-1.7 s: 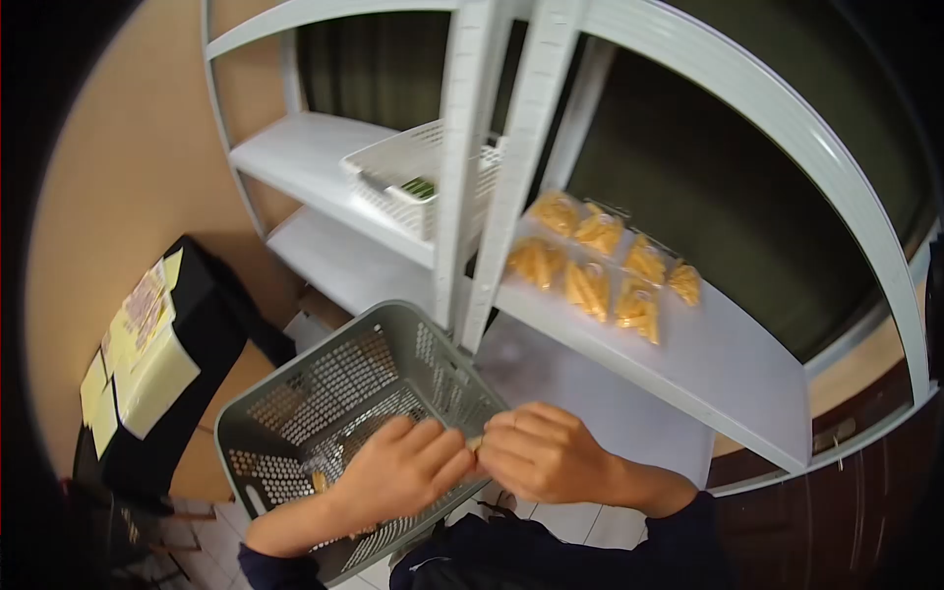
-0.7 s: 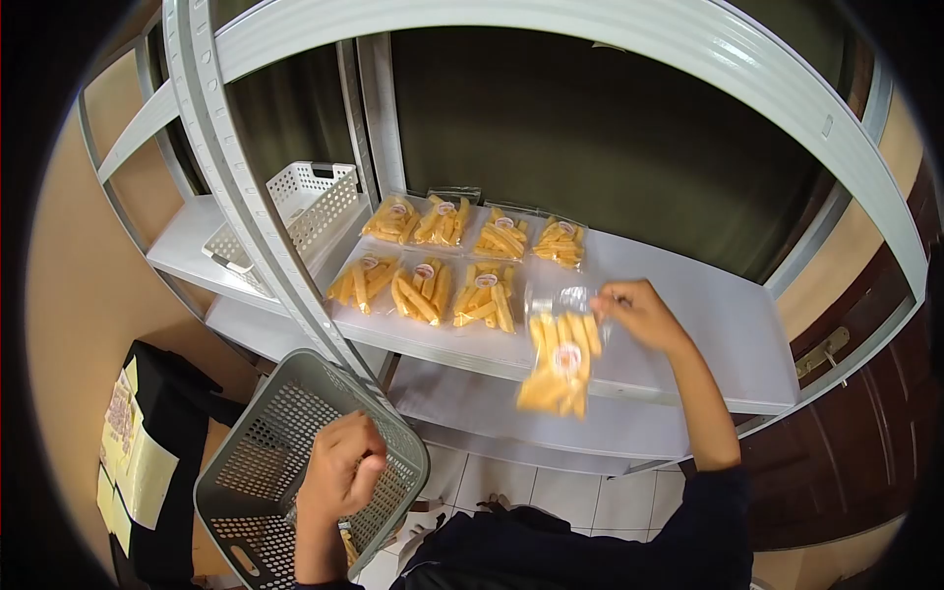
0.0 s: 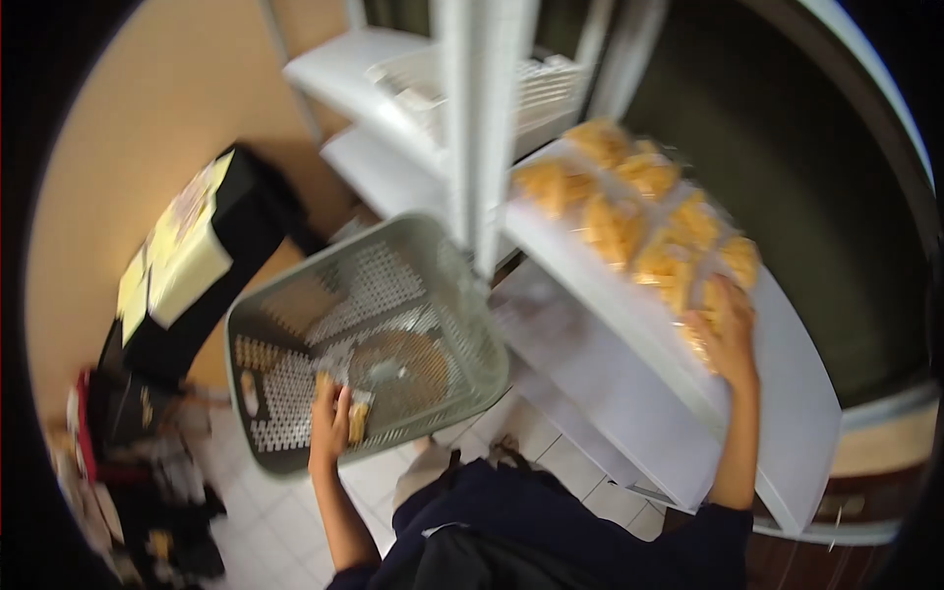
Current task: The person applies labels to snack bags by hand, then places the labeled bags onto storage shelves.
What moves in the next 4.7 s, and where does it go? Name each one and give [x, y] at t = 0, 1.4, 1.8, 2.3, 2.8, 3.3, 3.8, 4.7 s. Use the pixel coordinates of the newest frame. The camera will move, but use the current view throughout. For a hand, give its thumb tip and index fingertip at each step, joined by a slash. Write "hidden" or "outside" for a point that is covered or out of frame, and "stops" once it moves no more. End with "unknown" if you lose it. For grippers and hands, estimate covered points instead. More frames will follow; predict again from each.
clear bag of yellow snack sticks: hidden [366, 339] [402, 339] [499, 431] [606, 516] [779, 334] [752, 305] hidden
left hand: [347, 390]/[345, 397] [330, 338]/[352, 322] [320, 319]/[329, 259] [485, 495]/[501, 484] [598, 537]/[606, 527] [560, 432]/[555, 411] [361, 395]/[360, 397] [350, 408]/[321, 410]
right hand: [689, 318]/[718, 278] [358, 308]/[374, 286] [365, 305]/[366, 299] [522, 500]/[536, 498] [655, 554]/[674, 546] [839, 325]/[831, 325] [785, 277]/[781, 276] [408, 428]/[401, 418]

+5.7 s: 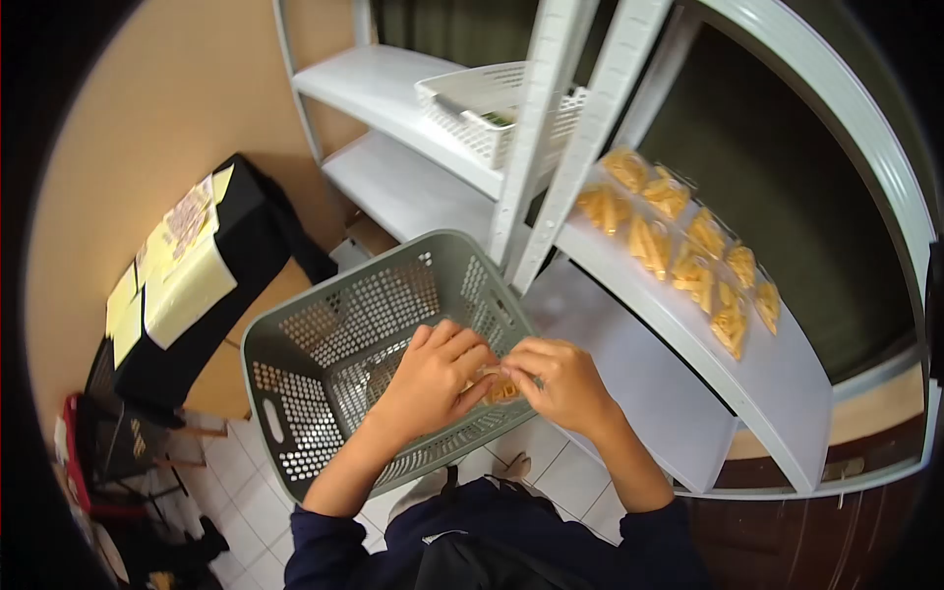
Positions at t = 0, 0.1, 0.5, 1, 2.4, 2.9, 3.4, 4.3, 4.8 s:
clear bag of yellow snack sticks: [503, 386] [524, 399] [572, 533] [657, 512] [758, 358] stops
clear bag of yellow snack sticks: hidden [387, 442] [387, 442] [387, 442] [387, 442] [383, 423] [456, 327] [675, 406] [648, 399]
left hand: [491, 379]/[485, 367] [514, 387]/[511, 378] [579, 533]/[586, 521] [645, 525]/[658, 512] [358, 414]/[349, 423] [398, 446]/[368, 424] [480, 367]/[446, 317] [627, 368]/[631, 361] [596, 372]/[597, 364]
right hand: [514, 369]/[514, 365] [545, 385]/[546, 382] [612, 529]/[635, 522] [693, 528]/[712, 517] [518, 434]/[523, 433] [433, 450]/[437, 449] [486, 340]/[493, 328] [646, 368]/[653, 365] [618, 368]/[627, 369]

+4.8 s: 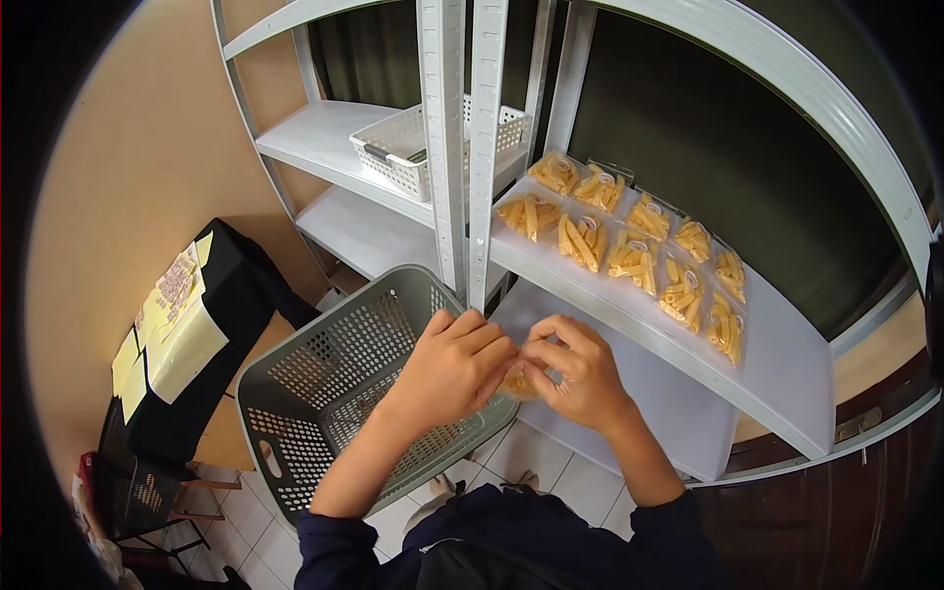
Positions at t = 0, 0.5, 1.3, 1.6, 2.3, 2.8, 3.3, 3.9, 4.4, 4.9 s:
clear bag of yellow snack sticks: [518, 379] [495, 471] [694, 419] [792, 318] [760, 296] [759, 295] [759, 295] hidden hidden hidden
left hand: [504, 367]/[501, 359] [474, 465]/[474, 450] [598, 442]/[571, 410] [539, 412]/[526, 413] [449, 406]/[454, 421] [449, 446]/[445, 448] [333, 563]/[331, 563] [258, 573]/[257, 576] [210, 543]/[208, 544] [186, 545]/[184, 545]
right hand: [528, 361]/[536, 360] [529, 456]/[547, 451] [721, 393]/[721, 397] [815, 306]/[805, 309] [773, 279]/[771, 281] [818, 280]/[815, 277] [369, 491]/[355, 477] [312, 544]/[286, 509] [281, 524]/[282, 496] [263, 506]/[267, 480]

